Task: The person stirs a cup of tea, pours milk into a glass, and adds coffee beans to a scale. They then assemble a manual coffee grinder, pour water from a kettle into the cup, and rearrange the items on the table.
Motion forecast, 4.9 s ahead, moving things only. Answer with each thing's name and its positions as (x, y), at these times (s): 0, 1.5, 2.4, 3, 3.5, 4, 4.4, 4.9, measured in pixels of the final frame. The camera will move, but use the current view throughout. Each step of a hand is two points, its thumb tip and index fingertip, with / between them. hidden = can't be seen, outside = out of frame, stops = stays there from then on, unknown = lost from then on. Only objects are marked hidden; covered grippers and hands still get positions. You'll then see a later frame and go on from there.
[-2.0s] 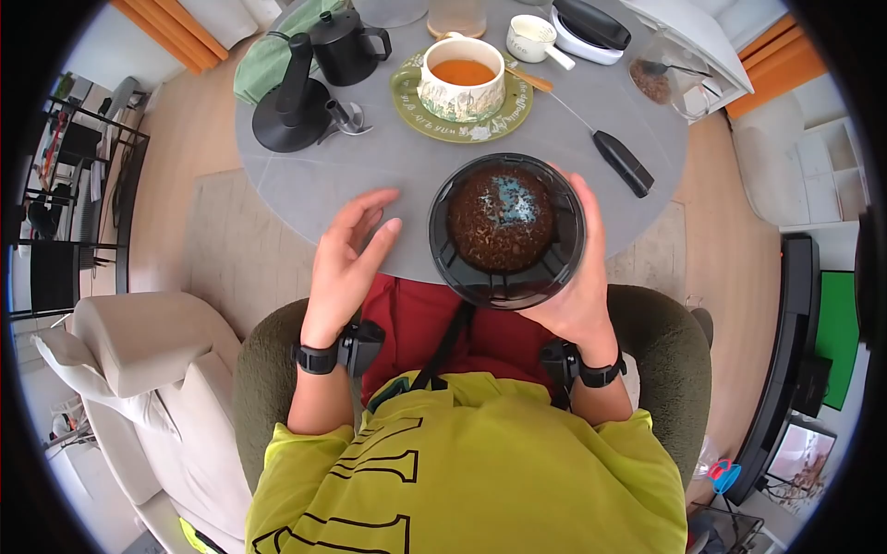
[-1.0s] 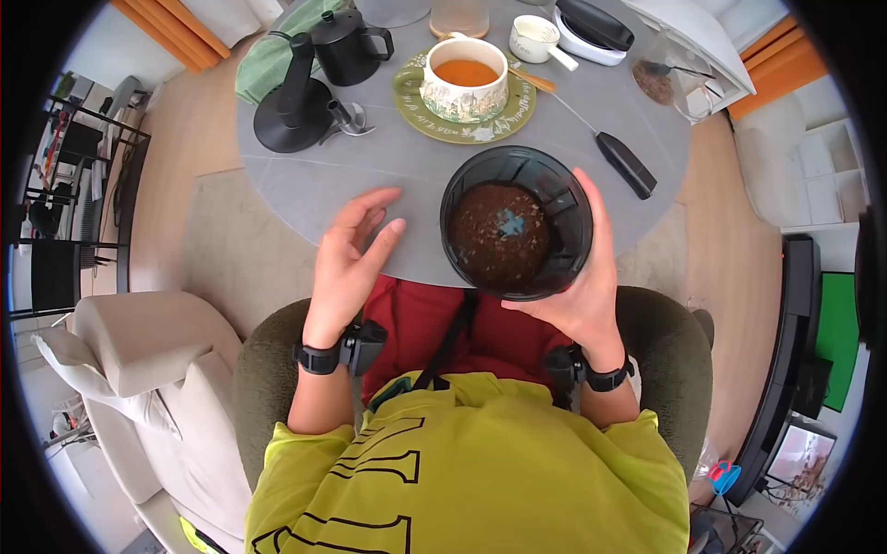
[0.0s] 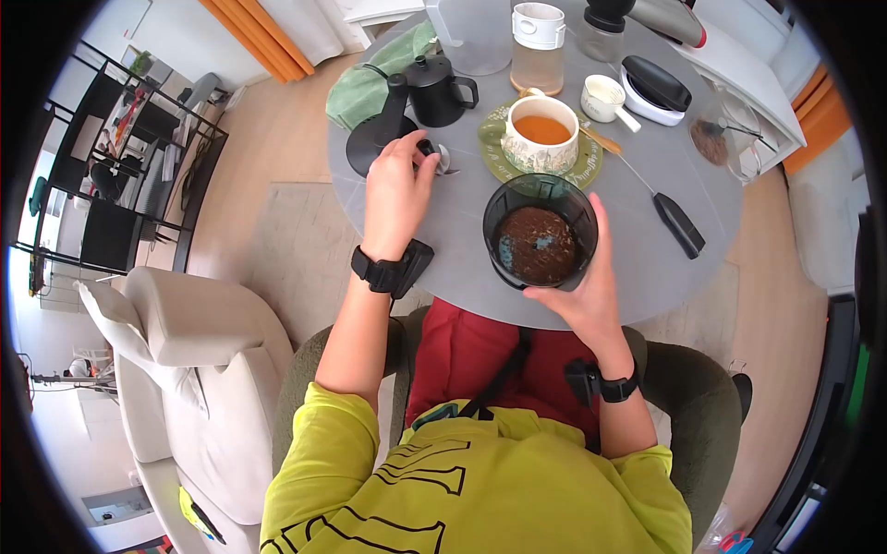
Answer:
dark translucent grinder bowl with coffee grounds: (539, 234) (559, 237) (539, 234) (541, 234) (563, 279) stops
curved metal grinder blade: (431, 152) (551, 245) (540, 237) (542, 239) hidden hidden hidden hidden
black grinder lid with crank handle: (380, 136) (380, 136) (391, 139) (440, 139) (547, 217) (543, 217) stops
left hand: (434, 158)/(424, 135) (536, 237)/(550, 215) (404, 154)/(376, 131) (441, 188)/(422, 128) (550, 273)/(545, 209) (540, 273)/(541, 211) (531, 274)/(532, 200) (526, 272)/(532, 202)

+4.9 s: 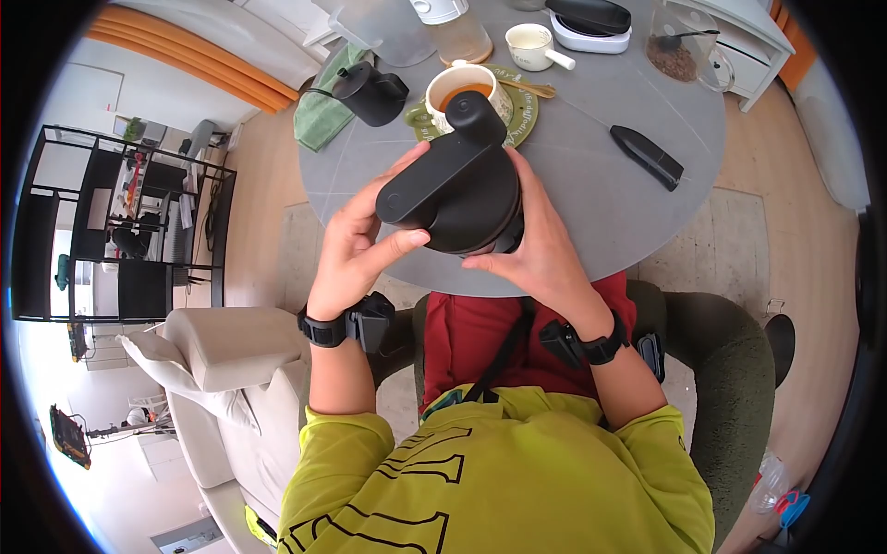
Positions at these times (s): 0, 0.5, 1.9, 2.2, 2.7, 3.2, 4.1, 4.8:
black grinder lid with crank handle: (460, 190) (463, 191) (465, 192) (462, 196) (447, 210) (452, 200) (448, 187) (447, 186)
left hand: (430, 243)/(425, 174) (431, 246)/(428, 174) (484, 260)/(433, 159) (477, 248)/(449, 151) (467, 252)/(426, 172) (481, 239)/(420, 169) (471, 247)/(426, 157) unknown
right hand: (469, 260)/(513, 149) (470, 262)/(514, 152) (468, 258)/(511, 151) (464, 261)/(506, 150) (485, 239)/(518, 155) (467, 246)/(502, 160) (478, 114)/(441, 81) (477, 138)/(458, 78)

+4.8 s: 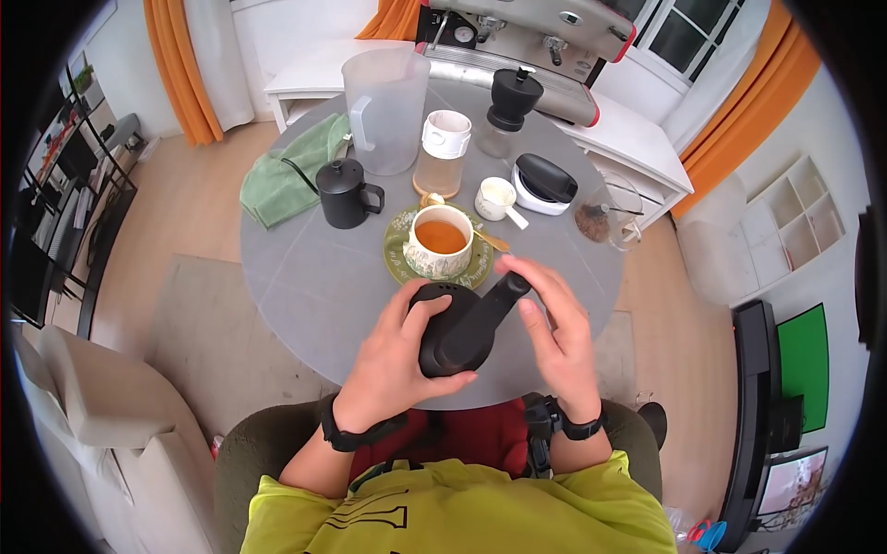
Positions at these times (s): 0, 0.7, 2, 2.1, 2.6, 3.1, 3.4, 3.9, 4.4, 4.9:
right hand: (511, 308)/(515, 263) (520, 295)/(517, 249) (530, 300)/(540, 255) (524, 306)/(533, 258) (532, 303)/(541, 255) (534, 304)/(541, 259) (533, 304)/(542, 259) (533, 308)/(551, 257) (517, 318)/(534, 262) (530, 313)/(544, 265)

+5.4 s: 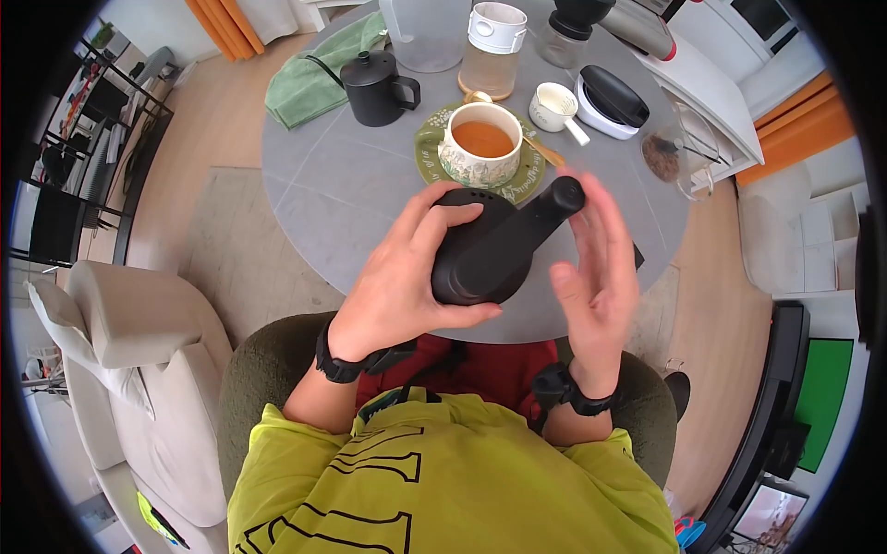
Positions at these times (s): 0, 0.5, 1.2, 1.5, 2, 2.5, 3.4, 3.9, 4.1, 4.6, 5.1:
right hand: (564, 255)/(592, 186) (582, 255)/(606, 193) (579, 249)/(611, 187) (580, 250)/(617, 189) (572, 244)/(606, 180) (579, 247)/(613, 186) (572, 249)/(609, 183) (576, 253)/(614, 190) (570, 254)/(612, 182) (567, 259)/(602, 190) (575, 256)/(612, 191)

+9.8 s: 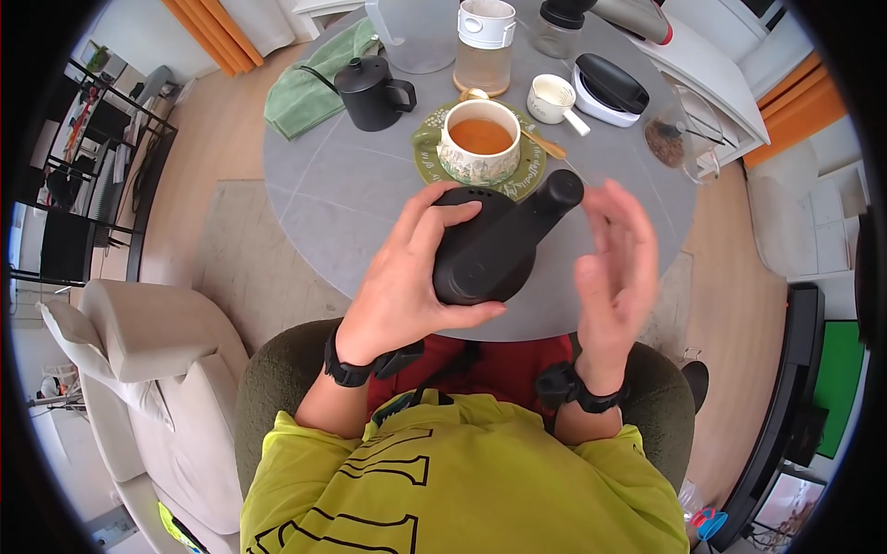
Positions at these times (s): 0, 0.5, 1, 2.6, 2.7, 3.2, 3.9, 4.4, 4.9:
right hand: (575, 261)/(608, 183) (579, 258)/(619, 179) (562, 265)/(601, 180) (559, 270)/(594, 188) (576, 268)/(614, 187) (562, 272)/(603, 181) (569, 269)/(607, 183) (567, 271)/(605, 180) (552, 271)/(588, 181)

